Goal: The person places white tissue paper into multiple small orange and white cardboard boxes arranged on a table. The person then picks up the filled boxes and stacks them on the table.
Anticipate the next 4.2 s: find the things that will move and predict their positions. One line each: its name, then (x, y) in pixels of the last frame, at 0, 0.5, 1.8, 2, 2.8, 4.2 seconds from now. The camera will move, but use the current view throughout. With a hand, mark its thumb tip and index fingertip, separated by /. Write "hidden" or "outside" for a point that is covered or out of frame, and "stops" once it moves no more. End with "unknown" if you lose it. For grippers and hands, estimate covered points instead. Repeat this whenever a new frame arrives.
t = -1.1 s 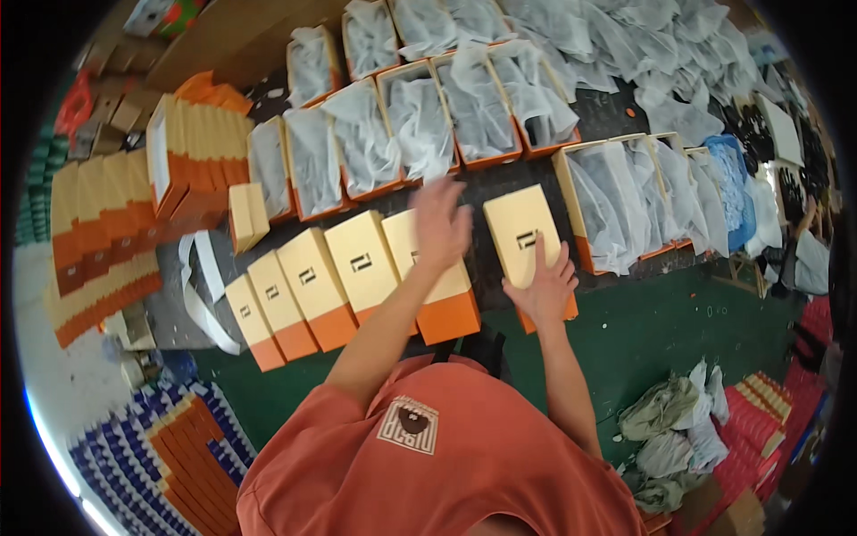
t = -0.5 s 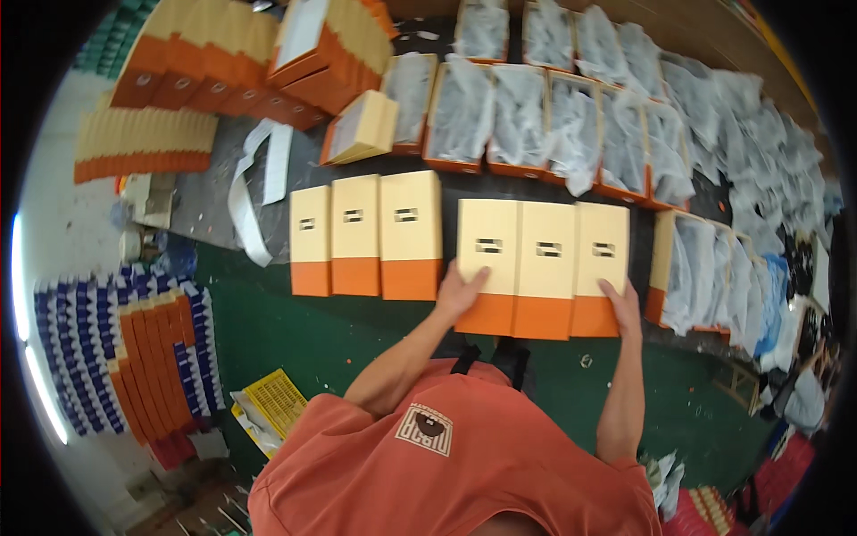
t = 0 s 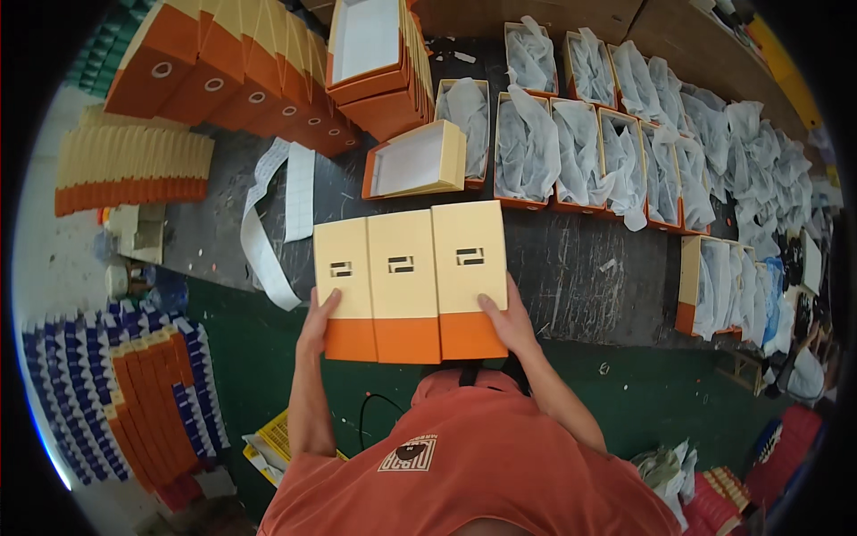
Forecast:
closed cream and orange box: (344, 289) (328, 281) (328, 281) (328, 281) (328, 281) hidden
closed cream and orange box: (404, 287) (374, 278) stops
closed cream and orange box: (470, 280) (442, 271) stops
cream and orange box lid: (410, 161) (410, 161) (633, 315) (587, 320) (527, 287) (527, 287)
cream and orange box lid: (428, 163) (428, 163) (670, 330) (624, 335) (674, 323) (606, 281)
orange box with tissue paper: (621, 163) (621, 163) (580, 240) (529, 300) stops
orange box with tissue paper: (660, 176) (660, 176) (660, 176) (660, 176) (653, 194) (608, 294)
left hand: (336, 292)/(330, 281) (368, 202)/(361, 178) (625, 298)/(627, 281) (625, 224)/(622, 212) (635, 263)/(639, 248) (405, 84)/(386, 48)
right hand: (488, 300)/(505, 274) (520, 294)/(541, 277) (640, 370)/(665, 347) (603, 384)/(641, 359) (639, 354)/(680, 332) (581, 311)/(617, 275)

